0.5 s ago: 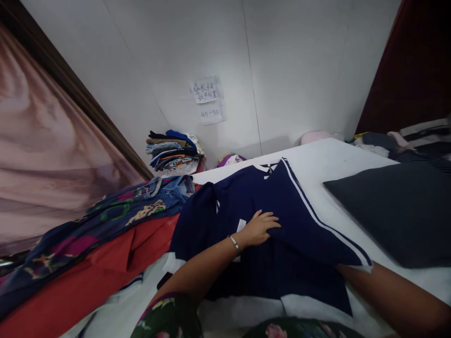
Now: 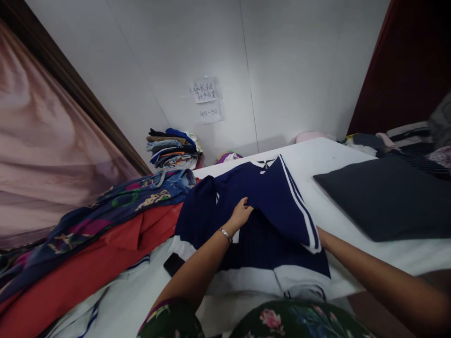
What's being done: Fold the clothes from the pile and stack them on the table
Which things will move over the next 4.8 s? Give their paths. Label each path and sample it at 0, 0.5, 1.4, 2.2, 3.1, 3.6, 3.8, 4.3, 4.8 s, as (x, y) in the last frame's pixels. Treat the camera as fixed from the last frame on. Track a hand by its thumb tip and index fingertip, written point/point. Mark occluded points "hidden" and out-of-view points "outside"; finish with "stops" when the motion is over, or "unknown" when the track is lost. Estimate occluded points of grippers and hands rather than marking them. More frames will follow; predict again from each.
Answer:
navy top with white stripes and collar: (255, 225) (256, 226) (256, 232) (258, 231) (250, 210) (248, 213) (252, 211) (256, 224) (257, 226)
left hand: (254, 207)/(251, 198) (256, 208)/(266, 208) (281, 256)/(278, 241) (272, 250)/(264, 233) (280, 237)/(275, 220) unknown

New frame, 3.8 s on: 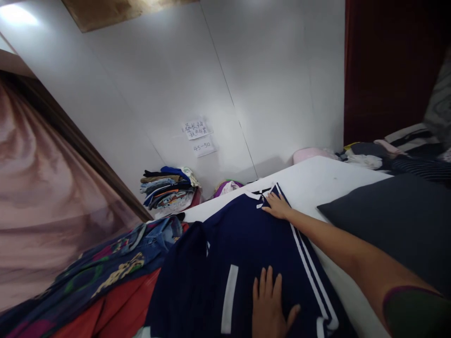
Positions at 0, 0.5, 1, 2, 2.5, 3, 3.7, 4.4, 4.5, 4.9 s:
navy top with white stripes and collar: (252, 263) (256, 289) (255, 299) (260, 306) (273, 333) (273, 312) outside (266, 322) (272, 320) (291, 303)
left hand: (296, 309)/(283, 276) (298, 307)/(282, 277) (270, 320)/(263, 296) (175, 284)/(168, 277) (224, 260)/(230, 261) outside/(237, 320) (232, 305)/(234, 282) (203, 332)/(207, 321) (219, 330)/(221, 319) outside/(292, 318)
right hand: (263, 208)/(266, 198) (286, 276)/(284, 248) outside/(296, 320) outside (281, 277)/(275, 254) (297, 310)/(289, 291) (256, 324)/(255, 265) (259, 124)/(254, 141) (266, 114)/(268, 118) (305, 107)/(297, 117)

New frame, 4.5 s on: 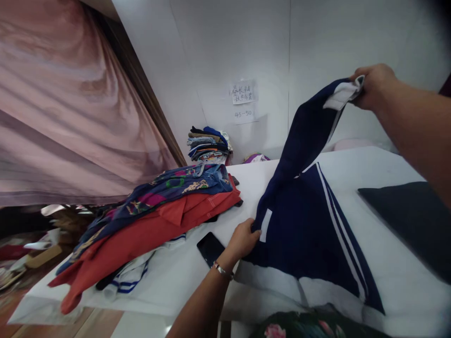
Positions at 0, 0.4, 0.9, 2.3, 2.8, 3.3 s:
navy top with white stripes and collar: (304, 235) (318, 234) (321, 234) (311, 231) (306, 219) (310, 236)
left hand: (260, 232)/(260, 229) (315, 256)/(312, 247) (325, 254)/(324, 254) (276, 186)/(285, 191) unknown
right hand: (354, 74)/(350, 81) (408, 70)/(386, 84) (329, 148)/(320, 138) (288, 266)/(279, 249) (289, 262)/(279, 245) unknown

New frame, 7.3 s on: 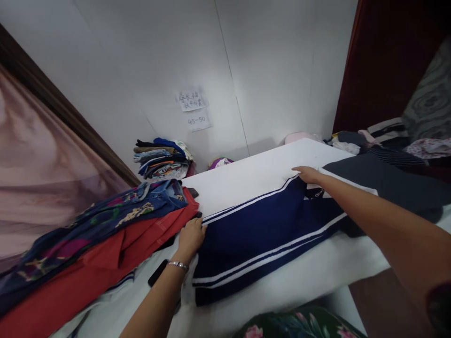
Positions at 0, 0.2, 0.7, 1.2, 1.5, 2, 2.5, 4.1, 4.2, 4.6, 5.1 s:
navy top with white stripes and collar: (268, 233) (267, 232) (269, 233) (268, 236) (265, 239) (266, 237) (269, 238) (277, 227) (278, 229) (279, 229) (262, 234)
left hand: (205, 225)/(203, 224) (202, 226)/(200, 224) (197, 239)/(201, 235) (208, 226)/(205, 227) (208, 227)/(206, 222) (207, 228)/(205, 225) (221, 233)/(220, 221) (236, 274)/(235, 269) (235, 277)/(236, 270) (214, 293)/(222, 273) (196, 291)/(200, 265)
right hand: (299, 176)/(291, 173) (297, 180)/(289, 177) (318, 178)/(312, 180) (297, 179)/(304, 180) (296, 182)/(299, 178) (294, 180)/(299, 179) (295, 187)/(295, 182) (360, 209)/(359, 205) unknown

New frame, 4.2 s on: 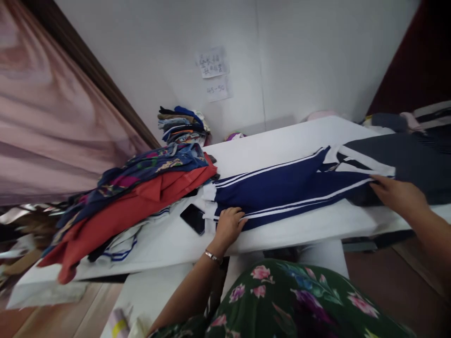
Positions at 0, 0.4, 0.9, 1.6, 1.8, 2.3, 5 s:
navy top with white stripes and collar: (285, 190) (287, 187) (271, 190) (263, 190) (267, 190) (271, 189) (270, 193)
left hand: (245, 219)/(245, 215) (228, 225)/(235, 214) (214, 223)/(218, 207) (210, 221)/(217, 212) (199, 216)/(203, 206) (208, 198)/(206, 194) (199, 189)/(195, 187)

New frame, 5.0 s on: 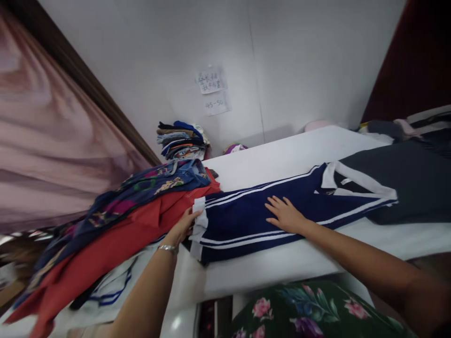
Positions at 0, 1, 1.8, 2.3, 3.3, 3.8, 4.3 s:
navy top with white stripes and collar: (282, 212) (316, 202) (293, 210) (289, 211) (311, 206) stops
left hand: (204, 211)/(199, 207) (286, 176)/(275, 157) (201, 219)/(200, 210) (202, 216)/(199, 205) (278, 186)/(276, 180) (279, 206)/(271, 193) (273, 201)/(267, 197)
right hand: (267, 217)/(264, 203) (294, 178)/(273, 177) (255, 206)/(252, 192) (240, 217)/(240, 206) (289, 193)/(278, 192) (288, 193)/(285, 180) (254, 204)/(253, 184)

